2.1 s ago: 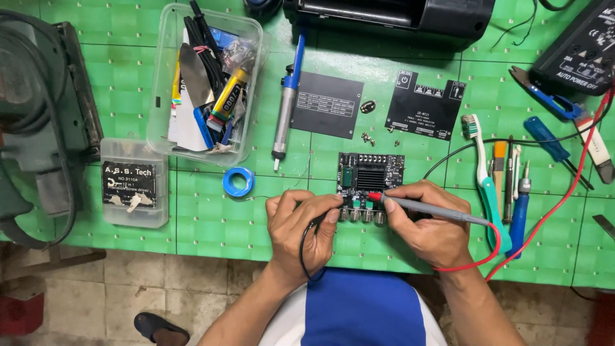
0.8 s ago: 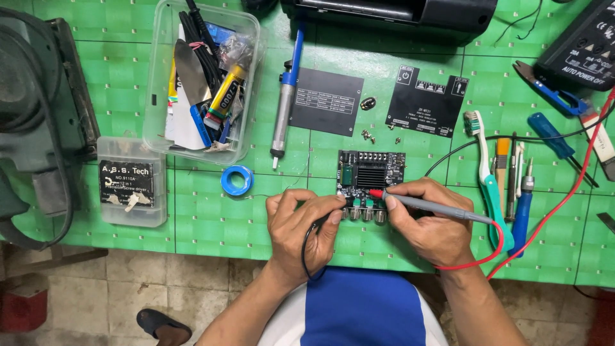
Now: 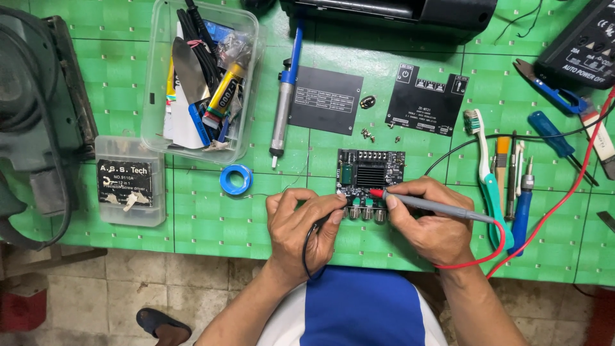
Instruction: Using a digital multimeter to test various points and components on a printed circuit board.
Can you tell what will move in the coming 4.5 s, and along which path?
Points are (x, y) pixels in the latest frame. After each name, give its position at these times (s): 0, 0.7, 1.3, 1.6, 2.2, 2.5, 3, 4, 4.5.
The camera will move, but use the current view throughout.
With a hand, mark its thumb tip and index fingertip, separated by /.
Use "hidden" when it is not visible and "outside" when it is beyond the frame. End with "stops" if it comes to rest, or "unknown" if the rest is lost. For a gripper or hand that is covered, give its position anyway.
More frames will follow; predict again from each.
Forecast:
red and grey test probe: (430, 205) (443, 207) (448, 210) (448, 209) (445, 206) (442, 196) (450, 205) (462, 201) (466, 203)
black test probe: (325, 217) (325, 219) (326, 220) (324, 220) (322, 218) (321, 218) (326, 221) (306, 215) (310, 206)
left hand: (341, 211)/(346, 203) (340, 212)/(347, 204) (342, 213)/(349, 203) (341, 213)/(348, 203) (338, 211)/(345, 205) (335, 212)/(343, 205) (343, 213)/(348, 203) (310, 213)/(321, 200) (316, 204)/(322, 187)
right hand: (386, 193)/(390, 190) (402, 193)/(405, 192) (404, 198)/(407, 196) (403, 198)/(406, 196) (401, 196)/(403, 194) (397, 192)/(398, 189) (408, 198)/(409, 195) (421, 195)/(420, 190) (424, 197)/(424, 194)

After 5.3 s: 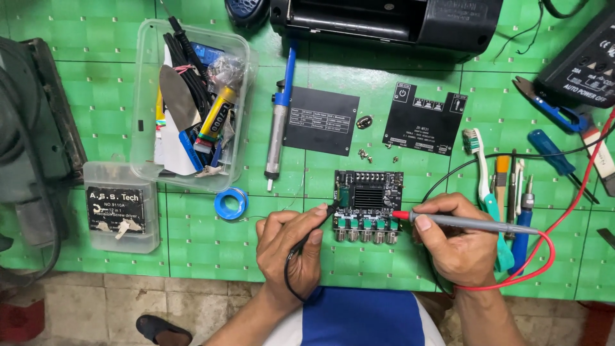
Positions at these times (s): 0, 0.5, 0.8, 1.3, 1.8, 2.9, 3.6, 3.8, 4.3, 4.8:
red and grey test probe: (463, 222) (464, 221) (465, 221) (471, 243) (436, 279) (465, 262) (456, 268) (449, 263) (441, 255) (436, 255)
black test probe: (312, 230) (306, 236) (302, 238) (287, 243) (317, 189) (311, 217) (323, 254) (326, 249) (326, 241) (328, 243)
left hand: (317, 230)/(324, 212) (316, 232)/(322, 216) (311, 232)/(319, 218) (297, 237)/(309, 223) (324, 189)/(337, 183) (318, 216)/(339, 235) (334, 256)/(337, 238) (336, 251)/(341, 236) (335, 239)/(344, 232) (340, 241)/(347, 234)
right hand: (420, 216)/(421, 212) (421, 214)/(422, 210) (425, 212)/(428, 209) (431, 228)/(437, 220) (413, 260)/(407, 240) (443, 234)/(436, 215) (425, 254)/(431, 238) (417, 246)/(421, 238) (409, 235)/(411, 234) (405, 234)/(408, 232)

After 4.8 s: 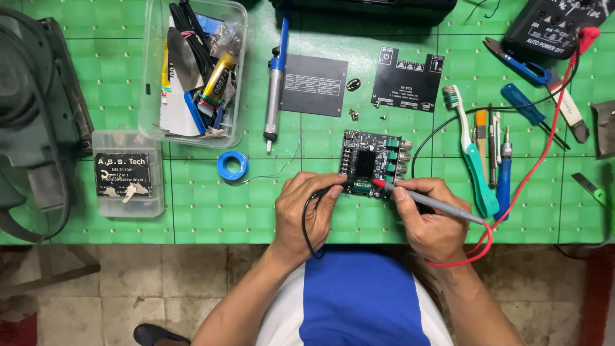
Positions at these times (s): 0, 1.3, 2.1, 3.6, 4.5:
red and grey test probe: (428, 201) (427, 203) (422, 205) (550, 124) outside
right hand: (398, 185)/(401, 183) (397, 184)/(398, 184) (394, 193)/(398, 186) (587, 87)/(575, 71) outside

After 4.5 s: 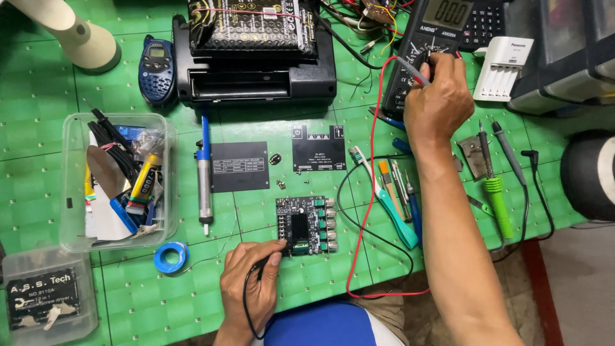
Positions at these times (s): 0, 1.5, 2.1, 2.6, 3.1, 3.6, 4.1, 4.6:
red and grey test probe: (413, 71) (415, 70) (419, 70) (449, 168) (399, 244) (380, 228) (370, 222) (371, 219)
black test probe: (266, 259) (267, 260) (267, 260) (257, 264) (255, 266) (267, 276) (297, 280) (293, 281)
left hand: (278, 254)/(284, 245) (279, 255)/(283, 245) (279, 255)/(283, 246) (269, 258)/(275, 250) (262, 261)/(272, 253) (277, 270)/(286, 261) (308, 279)/(305, 267) (303, 277)/(302, 263)
right hand: (426, 67)/(431, 62) (427, 69)/(427, 60) (428, 68)/(431, 71) (461, 178)/(450, 145) (369, 244)/(368, 231) (349, 232)/(347, 228) (338, 227)/(337, 225) (339, 222)/(339, 223)

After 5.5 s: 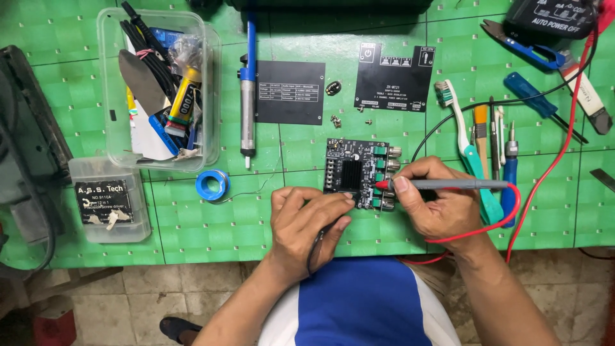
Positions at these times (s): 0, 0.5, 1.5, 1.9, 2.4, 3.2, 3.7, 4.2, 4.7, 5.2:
red and grey test probe: (441, 184) (438, 190) (429, 194) (431, 195) (436, 192) (433, 196) stops
black test probe: (327, 229) (332, 226) (334, 217) (336, 218) (330, 218) (330, 220) (329, 221) (330, 220) stops

